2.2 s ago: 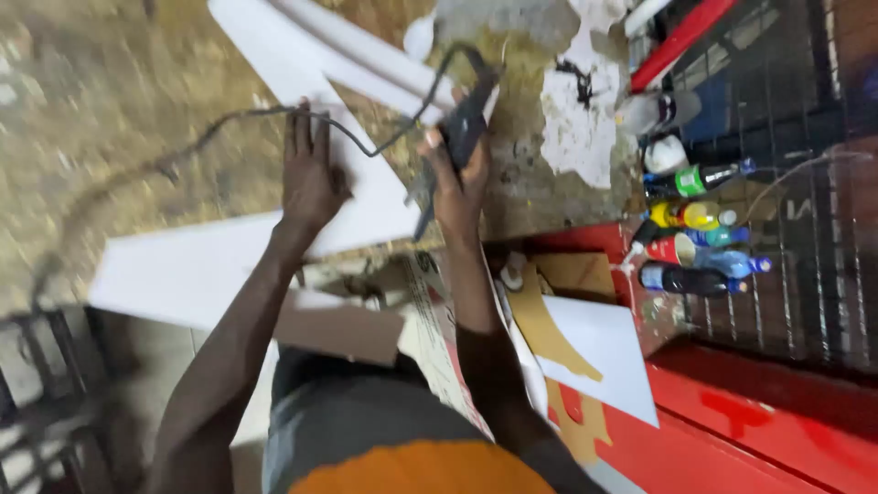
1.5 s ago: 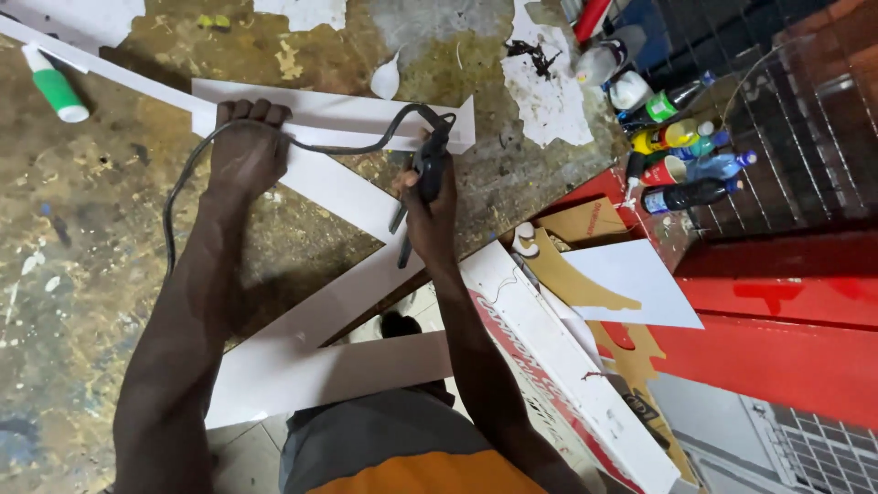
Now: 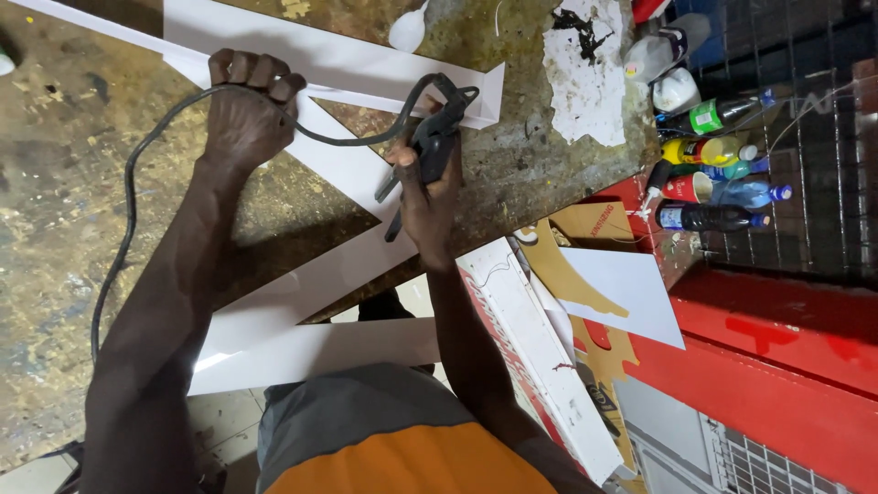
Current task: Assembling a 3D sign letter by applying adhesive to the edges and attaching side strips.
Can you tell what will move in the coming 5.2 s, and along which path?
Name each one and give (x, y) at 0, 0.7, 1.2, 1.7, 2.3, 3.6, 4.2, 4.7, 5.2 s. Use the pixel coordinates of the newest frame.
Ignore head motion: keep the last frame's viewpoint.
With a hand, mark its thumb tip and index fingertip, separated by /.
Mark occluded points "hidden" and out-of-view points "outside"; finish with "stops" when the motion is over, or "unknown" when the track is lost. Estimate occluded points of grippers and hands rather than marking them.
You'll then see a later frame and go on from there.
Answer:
long white side strip: (219, 62) (188, 57) (153, 70) (146, 67) (198, 65) (237, 76) (220, 58) (204, 63) (182, 51)
black corded flat iron: (431, 151) (401, 140) (244, 170) (265, 184) (265, 184) (265, 184) (265, 184) (355, 108) (419, 37)
green and white glue bottle: (4, 60) (4, 60) (4, 60) outside (390, 90) (383, 39) outside stops
left hand: (283, 91)/(295, 83) (288, 84)/(293, 86) (304, 88)/(299, 89) (297, 98)/(307, 92) (296, 95)/(301, 78) (256, 64)/(268, 85) (313, 83)/(311, 78) (290, 92)/(303, 72) (292, 92)/(300, 72)
right hand: (406, 151)/(434, 108) (371, 155)/(390, 102) (213, 193)/(191, 141) outside (388, 52)/(378, 72) (359, 17)/(360, 15) (298, 204)/(292, 139) (329, 155)/(340, 99) (379, 65)/(383, 27)

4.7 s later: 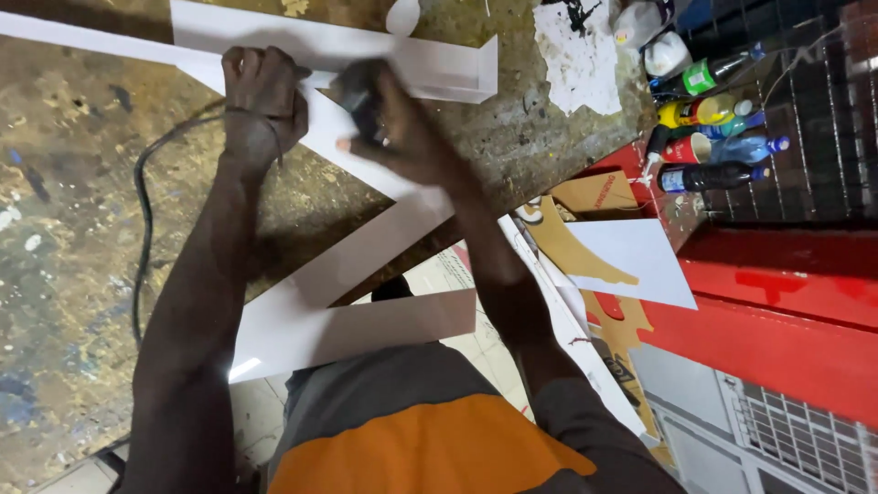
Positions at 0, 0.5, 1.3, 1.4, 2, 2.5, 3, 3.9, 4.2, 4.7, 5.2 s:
long white side strip: (222, 63) (219, 62) (222, 67) (220, 63) (212, 60) (215, 69) (194, 55) (210, 59) stops
black corded flat iron: (359, 96) (414, 22) (378, 10) (363, 14) (376, 21) (334, 42) (340, 53) (330, 31) (346, 23) (342, 52) (323, 42)
left hand: (292, 93)/(303, 72) (294, 92)/(300, 72) (295, 94)/(305, 79) (295, 91)/(302, 74) (288, 91)/(302, 72) (301, 133)/(304, 78) (274, 67)/(298, 72) (288, 108)/(294, 66) (271, 83)/(293, 72) (275, 80)/(295, 74) (279, 83)/(300, 72)
right hand: (339, 143)/(344, 90) (378, 53)/(379, 17) (361, 37)/outside (340, 44)/outside (345, 73)/(358, 17) (312, 88)/(328, 17) (310, 93)/(318, 33) (302, 72)/(313, 34) (358, 7)/(337, 14) (321, 100)/(332, 28) (301, 82)/(317, 25)

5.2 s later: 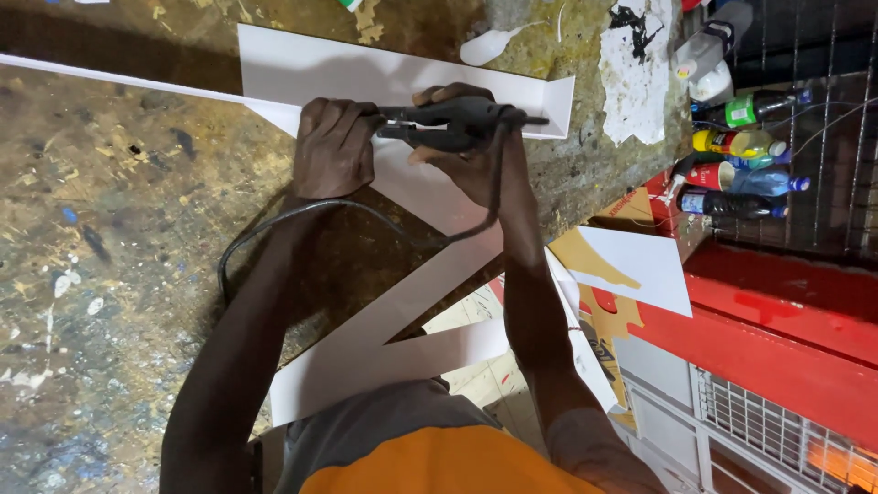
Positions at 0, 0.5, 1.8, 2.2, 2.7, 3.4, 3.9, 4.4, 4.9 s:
long white side strip: (281, 106) (290, 104) (303, 108) (298, 108) (286, 104) (286, 103) (287, 102) stops
black corded flat iron: (446, 125) (433, 98) (441, 92) (410, 89) (379, 89) (386, 90) (396, 94) (400, 94) (406, 95)
left hand: (359, 128)/(383, 118) (377, 154)/(386, 86) (377, 161)/(390, 82) (370, 129)/(368, 128) (358, 154)/(367, 116) (363, 154)/(357, 137) (361, 152)/(366, 117) (370, 151)/(363, 124) (373, 142)/(370, 103)
right hand: (411, 158)/(435, 100) (412, 135)/(424, 101) (401, 142)/(424, 87) (379, 142)/(415, 67) (362, 133)/(399, 53) (365, 133)/(401, 61) (370, 144)/(407, 66) (373, 144)/(411, 61) (381, 143)/(416, 63)

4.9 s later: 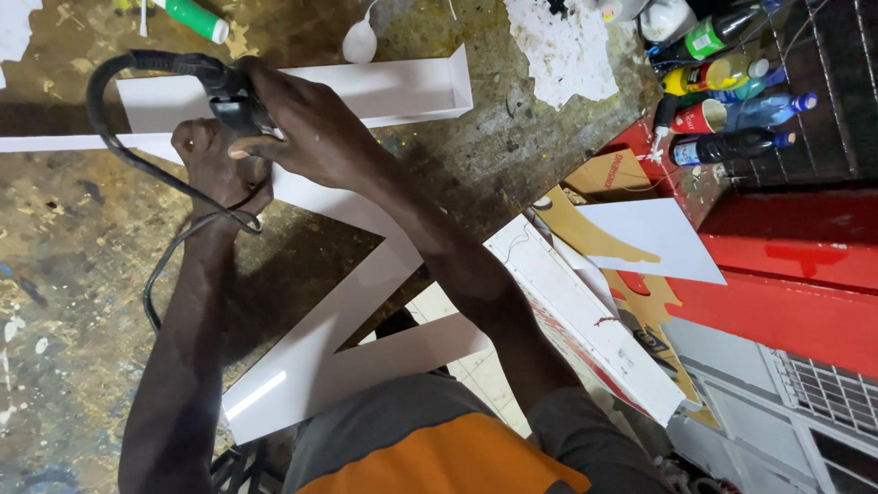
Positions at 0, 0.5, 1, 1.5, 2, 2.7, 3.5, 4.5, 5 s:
black corded flat iron: (236, 104) (231, 93) (235, 85) (246, 90) (250, 89) (256, 87) (251, 91) (263, 85) (262, 87)
left hand: (262, 159)/(253, 124) (260, 153)/(255, 132) (250, 154)/(255, 114) (259, 163)/(264, 145) (269, 152)/(255, 138) (256, 143)/(265, 106) (269, 149)/(267, 106) (239, 149)/(251, 125) (239, 152)/(250, 128)
right hand: (227, 155)/(235, 72) (229, 147)/(226, 35) (219, 140)/(238, 47) (225, 141)/(249, 72) (230, 142)/(247, 72) (235, 139)/(257, 46) (229, 144)/(246, 79) (244, 131)/(262, 47) (250, 131)/(263, 44)

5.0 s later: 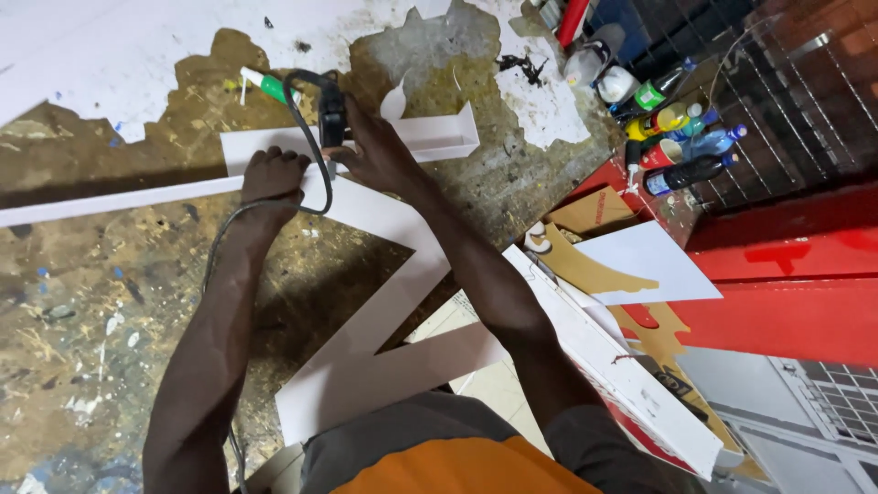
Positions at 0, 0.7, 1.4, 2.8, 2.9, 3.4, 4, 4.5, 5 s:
white letter M cutout: (428, 251) (428, 251) (428, 251) (443, 244) (444, 242) (442, 237) (439, 235) (440, 244) (418, 277)
long white side strip: (233, 184) (233, 196) (223, 248) (279, 333) (290, 312) (305, 299) (310, 293) (307, 306) (290, 302)
black corded flat iron: (331, 121) (329, 117) (327, 113) (345, 116) (348, 113) (364, 107) (311, 78) (369, 98) (369, 98)
left hand: (295, 188)/(304, 170) (298, 192)/(304, 173) (308, 199)/(309, 187) (321, 200)/(313, 191) (323, 200)/(313, 193) (325, 209)/(321, 215) (332, 201)/(324, 208) (334, 226)/(321, 213) (320, 219)/(312, 208)
right hand: (319, 152)/(333, 92) (326, 148)/(328, 88) (324, 148)/(323, 91) (330, 152)/(317, 92) (332, 150)/(315, 94) (338, 150)/(320, 95) (318, 97)/(281, 57) (421, 161)/(414, 153) (426, 183)/(398, 168)

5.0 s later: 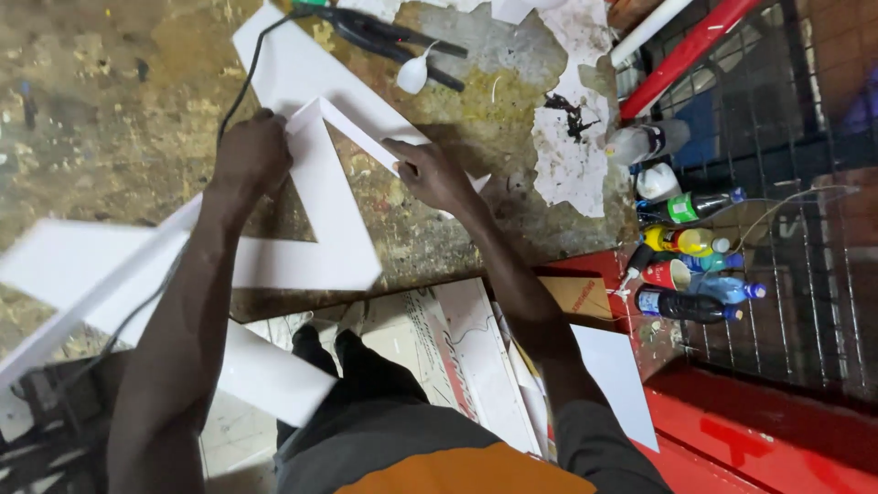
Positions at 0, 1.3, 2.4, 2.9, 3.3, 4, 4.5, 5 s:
white letter M cutout: (346, 261) (158, 247) (165, 238) stops
long white side strip: (192, 213) (151, 270) (182, 266) (183, 263) (182, 266) (178, 272) (158, 280) (161, 278)
left hand: (280, 151)/(280, 137) (280, 157)/(289, 173) (289, 147)/(303, 120) (291, 143)/(303, 122) (290, 147)/(306, 121) (287, 149)/(303, 122) (286, 150)/(299, 153) (285, 151)/(295, 128)
right hand: (402, 170)/(378, 139) (313, 151)/(312, 119) (313, 152)/(312, 122) (307, 134)/(298, 128) (313, 131)/(304, 130) (299, 127)/(299, 121) stops

